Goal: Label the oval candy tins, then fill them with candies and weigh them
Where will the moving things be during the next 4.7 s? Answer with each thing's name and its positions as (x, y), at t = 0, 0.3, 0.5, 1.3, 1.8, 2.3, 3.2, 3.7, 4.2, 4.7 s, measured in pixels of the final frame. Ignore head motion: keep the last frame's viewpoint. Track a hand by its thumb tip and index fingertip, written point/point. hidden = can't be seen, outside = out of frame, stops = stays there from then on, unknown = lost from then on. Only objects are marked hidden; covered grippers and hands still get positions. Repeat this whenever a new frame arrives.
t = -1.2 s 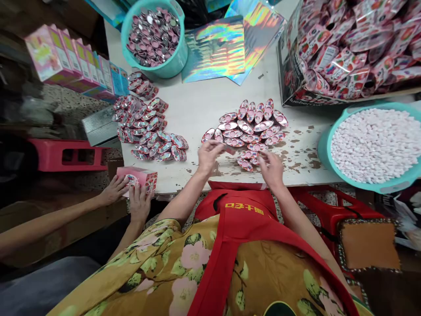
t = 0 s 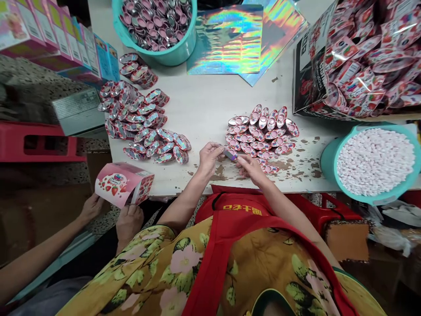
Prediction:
holographic sticker sheet: (236, 189) (236, 189) (236, 189) (236, 189) (236, 189) (236, 189) (230, 188) (248, 196) stops
pink oval candy tin: (230, 154) (232, 154) (232, 153) (232, 154) (231, 152) (215, 146) stops
small holographic sticker: hidden hidden hidden hidden hidden hidden (258, 191) (258, 189) (254, 176) (251, 171)
left hand: (225, 148)/(220, 147) (224, 146)/(221, 146) (222, 144)/(219, 145) (225, 148)/(225, 147) (225, 147)/(223, 143) (223, 159)/(220, 153) (253, 190)/(257, 188) (260, 186)/(253, 183) (248, 170)/(247, 170) (245, 165)/(244, 163)
right hand: (237, 157)/(237, 158) (233, 157)/(238, 163) (236, 154)/(238, 156) (235, 157)/(237, 161) (236, 157)/(239, 161) (270, 192)/(271, 182) (260, 186)/(259, 190) (271, 183)/(260, 181) (257, 179)/(258, 182) (254, 175)/(257, 179)

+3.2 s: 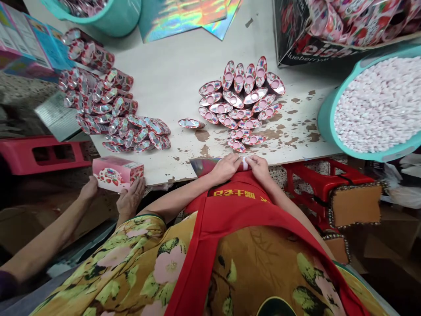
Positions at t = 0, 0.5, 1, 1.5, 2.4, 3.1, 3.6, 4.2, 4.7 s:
holographic sticker sheet: (217, 167) (230, 171) stops
small holographic sticker: (245, 164) (240, 162) (237, 149) (236, 145) (235, 145) (238, 146) (244, 149) (253, 153) (242, 149)
left hand: (238, 164)/(244, 162) (239, 157)/(232, 156) (230, 143)/(229, 143) (228, 139)/(227, 137) (226, 139)/(228, 140) (232, 143)/(233, 141) (237, 151)/(235, 145) (234, 137)/(239, 142) (235, 146)/(232, 150)
right hand: (245, 159)/(246, 164) (253, 152)/(245, 154) (240, 151)/(243, 155) (239, 148)/(244, 152) (241, 147)/(248, 154) (241, 145)/(248, 151) (238, 148)/(246, 155) (258, 156)/(264, 162) (248, 154)/(251, 157)

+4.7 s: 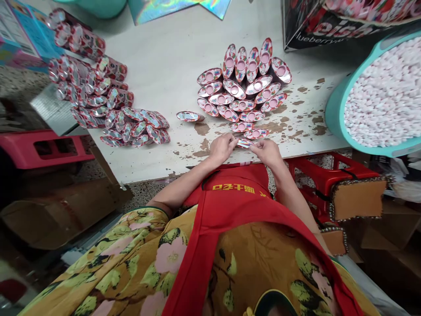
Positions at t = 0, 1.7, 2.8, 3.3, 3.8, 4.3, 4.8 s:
pink oval candy tin: (245, 143) (179, 126) stops
left hand: (236, 140)/(233, 144) (227, 157)/(226, 154) (271, 58)/(266, 60) (223, 18)/(230, 20) unknown
right hand: (250, 148)/(253, 152) (245, 160)/(245, 166) (267, 128)/(282, 107) (204, 135)/(202, 117) (207, 122)/(203, 116) (248, 138)/(238, 133) (294, 138)/(299, 132)

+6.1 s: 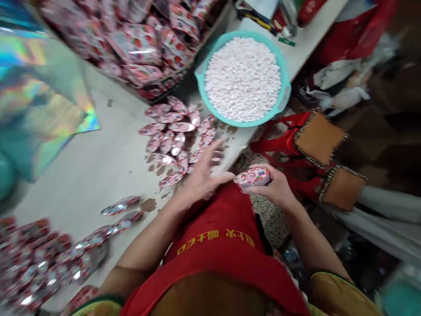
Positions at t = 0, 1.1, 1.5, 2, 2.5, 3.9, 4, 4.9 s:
holographic sticker sheet: (187, 214) (187, 214) (187, 214) (187, 214) (185, 213) (173, 194) (173, 194) (179, 188)
pink oval candy tin: (253, 177) (233, 143) (223, 144) (218, 140) stops
left hand: (231, 172)/(225, 144) (203, 173)/(200, 156) (191, 171)/(191, 155) (185, 181)/(181, 165) (166, 215)/(170, 212) (165, 179)/(163, 182) (164, 177)/(163, 179) (176, 182)/(176, 182)
right hand: (245, 191)/(248, 168) (227, 148)/(231, 138) (216, 153)/(226, 134) (207, 172)/(209, 150) (198, 196)/(202, 199) (177, 181)/(184, 182) (178, 178)/(184, 179) (197, 175)/(204, 167)

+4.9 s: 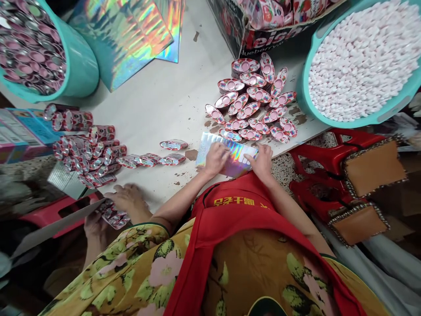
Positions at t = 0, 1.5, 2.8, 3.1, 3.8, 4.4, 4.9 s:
holographic sticker sheet: (228, 155) (218, 152) (221, 154) (222, 154) (228, 155) stops
left hand: (230, 149)/(229, 149) (237, 156)/(238, 158) (227, 146)/(231, 142) (224, 155)/(229, 152) (236, 148)/(229, 149) (242, 131)/(240, 134) (219, 140)/(218, 134)
right hand: (247, 152)/(254, 147) (243, 157)/(244, 156) (246, 147)/(247, 149) (246, 149)/(246, 151) (244, 153)/(245, 157) (258, 136)/(262, 139) (245, 157)/(244, 156)

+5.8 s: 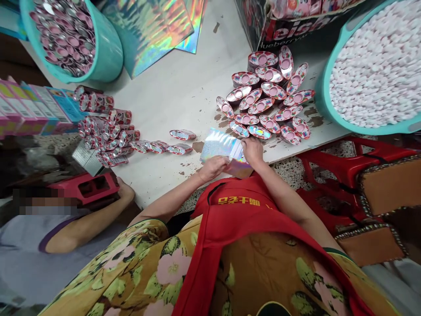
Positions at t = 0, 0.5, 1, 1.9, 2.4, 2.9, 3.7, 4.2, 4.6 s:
pink oval candy tin: (225, 107) (225, 107) (225, 107) (225, 107) (225, 107) (225, 107) (224, 107) (199, 108) (169, 118)
left hand: (228, 162)/(228, 164) (233, 133)/(228, 136) (236, 115)/(233, 115) (228, 145)/(230, 140) (223, 164)/(225, 166) (221, 128)/(213, 128) (220, 100)/(218, 100) (187, 106)/(188, 105) (237, 135)/(238, 113)
right hand: (243, 143)/(241, 142) (243, 141)/(245, 145) (256, 121)/(258, 121) (235, 147)/(237, 143) (238, 143)/(237, 145) unknown

